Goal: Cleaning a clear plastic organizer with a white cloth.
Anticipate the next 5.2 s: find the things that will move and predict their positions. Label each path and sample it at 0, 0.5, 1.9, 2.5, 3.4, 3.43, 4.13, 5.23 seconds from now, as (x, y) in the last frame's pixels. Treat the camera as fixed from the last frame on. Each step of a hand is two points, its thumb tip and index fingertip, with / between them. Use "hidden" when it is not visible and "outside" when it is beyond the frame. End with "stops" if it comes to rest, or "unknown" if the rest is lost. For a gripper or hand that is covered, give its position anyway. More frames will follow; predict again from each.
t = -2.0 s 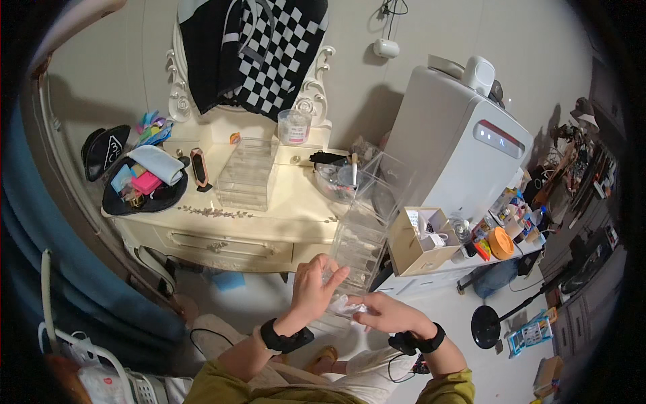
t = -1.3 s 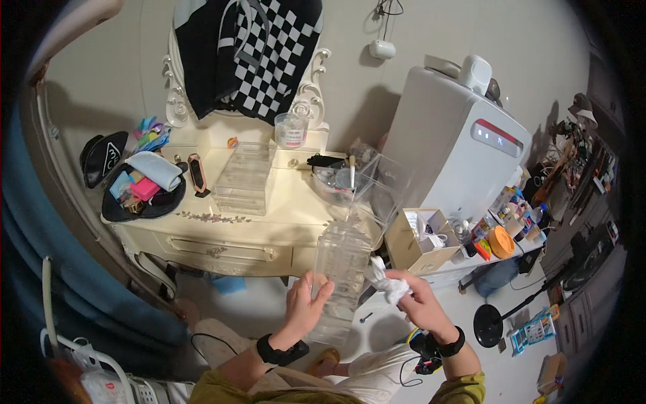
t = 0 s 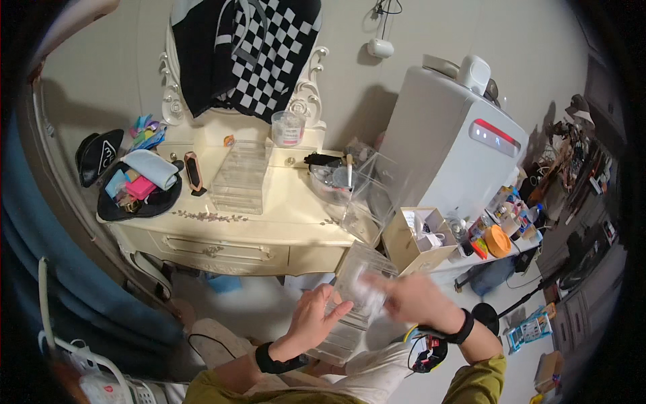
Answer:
clear plastic grid organizer: (353, 303) (349, 305) (367, 281) (372, 277) (287, 269) (289, 268) (308, 327) (296, 308)
white cloth: (367, 293) (376, 283) (392, 324) (386, 319) (406, 301) (412, 297) (345, 282) (292, 227)
left hand: (353, 301)/(334, 300) (343, 299)/(333, 298) (352, 319)/(345, 282) (339, 304)/(351, 271) (297, 302)/(287, 278) (295, 301)/(284, 277) (272, 320)/(297, 298) (259, 288)/(298, 288)
right hand: (389, 305)/(359, 286) (391, 291)/(362, 270) (416, 336)/(365, 309) (382, 326)/(360, 299) (400, 305)/(390, 292) (406, 302)/(395, 289) (355, 266)/(354, 249) (360, 255)/(358, 240)

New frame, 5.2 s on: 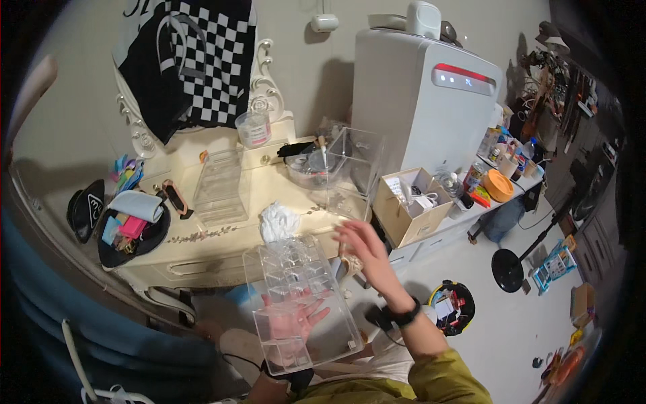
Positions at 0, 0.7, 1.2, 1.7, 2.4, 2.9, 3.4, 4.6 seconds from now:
clear plastic grid organizer: (301, 304) (460, 321) (479, 347) (475, 355) (450, 373) (456, 367) (462, 362) (516, 327)
left hand: (261, 293)/(298, 284) (442, 327)/(443, 305) (474, 350)/(479, 340) (454, 354)/(461, 337) (450, 347)/(447, 342) (471, 347)/(470, 349) (466, 355)/(467, 355) (496, 344)/(489, 344)
right hand: (349, 237)/(344, 222) (466, 354)/(483, 331) (487, 359)/(465, 348) (483, 366)/(471, 360) (455, 379)/(450, 378) (472, 366)/(475, 356) (467, 372)/(474, 359) (502, 356)/(511, 345)

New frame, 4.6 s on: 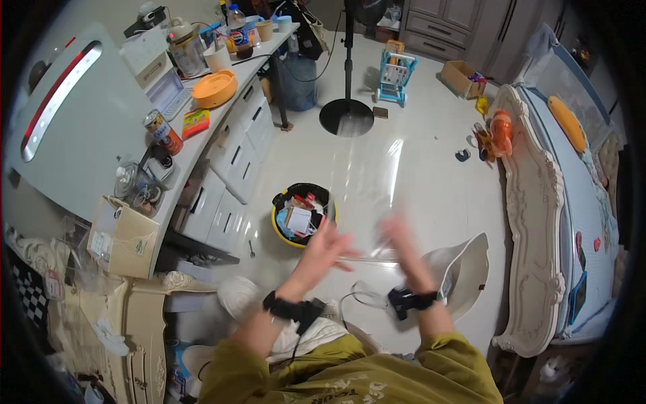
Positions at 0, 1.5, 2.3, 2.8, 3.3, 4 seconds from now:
clear plastic grid organizer: (363, 202) (220, 313) (205, 310) (137, 384) (109, 375) (83, 360)
left hand: (348, 251)/(343, 252) (171, 320)/(171, 306) (162, 354)/(170, 344) outside/(126, 383) (103, 396)/(99, 374) (129, 395)/(99, 373)
right hand: (380, 244)/(386, 214) (267, 329)/(253, 273) (233, 334)/(224, 276) (156, 376)/(144, 398) (119, 362)/(104, 378) (93, 354)/(85, 338)

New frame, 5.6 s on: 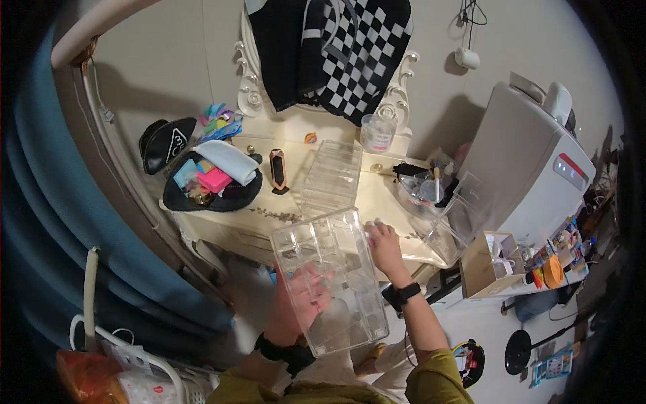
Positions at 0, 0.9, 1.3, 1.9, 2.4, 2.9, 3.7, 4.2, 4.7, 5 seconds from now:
clear plastic grid organizer: (328, 281) (396, 299) (407, 298) (420, 331) (455, 333) (452, 318) (469, 359) (478, 353) (465, 363) (465, 368)
white cloth: (369, 230) (387, 270) (404, 294) (483, 280) (457, 331) (447, 353) (501, 364) (497, 369) (461, 394) (467, 378)
left hand: (273, 260)/(312, 269) (370, 274)/(387, 270) (361, 273)/(400, 270) (409, 301)/(425, 312) (442, 314)/(460, 321) (434, 296)/(447, 313) (458, 341)/(468, 355) (468, 350)/(474, 354) (464, 343)/(468, 356) (450, 358)/(457, 364)
right hand: (371, 233)/(372, 221) (382, 311)/(380, 287) (398, 323)/(405, 308) (463, 307)/(480, 294) (435, 366)/(450, 339) (421, 392)/(438, 366) (466, 388)/(494, 367) outside/(486, 382) outside/(467, 396) (445, 400)/(464, 380)

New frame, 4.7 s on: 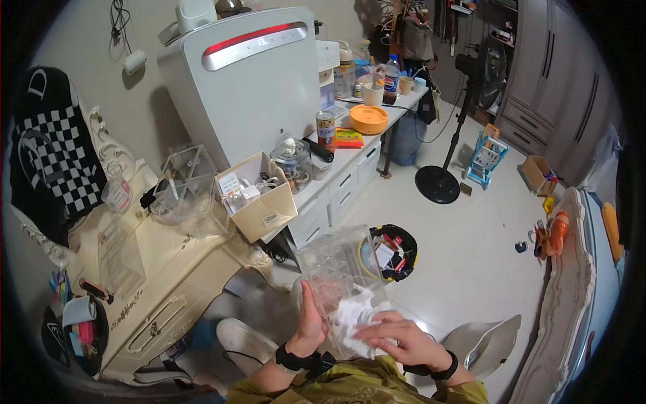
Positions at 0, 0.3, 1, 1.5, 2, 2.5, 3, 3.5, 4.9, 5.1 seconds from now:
clear plastic grid organizer: (341, 283) (351, 283) (160, 248) (112, 191) (141, 196) (154, 195) (153, 201) stops
white cloth: (355, 318) (343, 302) (320, 324) (319, 318) (308, 311) (305, 310) (301, 316) (287, 324) (229, 330) (244, 303)
clear plastic box organizer: (121, 258) (121, 258) (121, 258) (121, 258) (121, 258) (121, 258) (121, 258) (121, 258) (198, 293) (195, 294)
left hand: (303, 279)/(336, 275) (313, 297)/(340, 288) (186, 292)/(158, 267) (125, 221)/(120, 198) (137, 212)/(145, 200) (142, 211)/(148, 200) (141, 215)/(141, 191) (108, 272)/(100, 276) (172, 353)/(180, 353) (166, 356)/(179, 356)
right hand: (370, 345)/(354, 323) (342, 338)/(328, 314) (328, 312)/(322, 310) (324, 304)/(316, 303) (317, 299)/(311, 298) (310, 300)/(305, 300) (305, 303)/(298, 302) (293, 309)/(286, 308) (232, 351)/(212, 322) (234, 325)/(212, 297)

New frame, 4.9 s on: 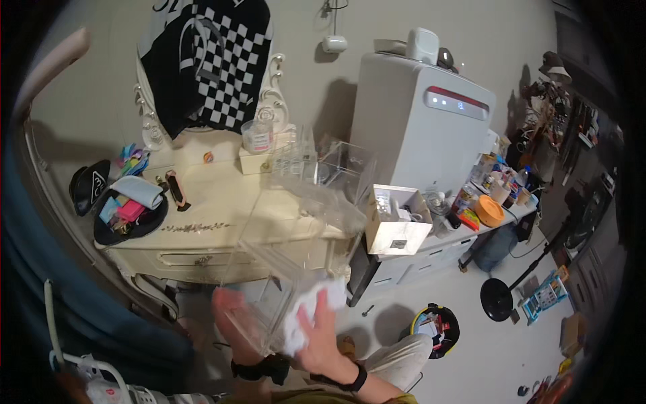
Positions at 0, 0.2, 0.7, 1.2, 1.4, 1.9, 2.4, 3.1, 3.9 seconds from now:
white cloth: (311, 311) (356, 296) (368, 301) (356, 338) (390, 296) (372, 302) (380, 306) (363, 339) (370, 326)
clear plastic box organizer: (293, 263) (300, 264) (335, 262) (355, 281) (352, 276) (357, 301) (333, 338) (326, 333) (330, 311)
left hand: (218, 293)/(229, 298) (217, 292)/(232, 301) (239, 280)/(252, 291) (245, 293)/(261, 309) (246, 309)/(263, 319) (274, 359)/(277, 324) (307, 319)/(316, 285) (297, 322)/(309, 302) (299, 313)/(304, 288)
right hand: (296, 330)/(300, 295) (326, 309)/(334, 274) (344, 304)/(376, 267) (349, 323)/(358, 303) (394, 285)/(395, 263) (414, 294)/(390, 269) (375, 306)/(372, 284) (357, 363)/(340, 337) (354, 367)/(339, 333)

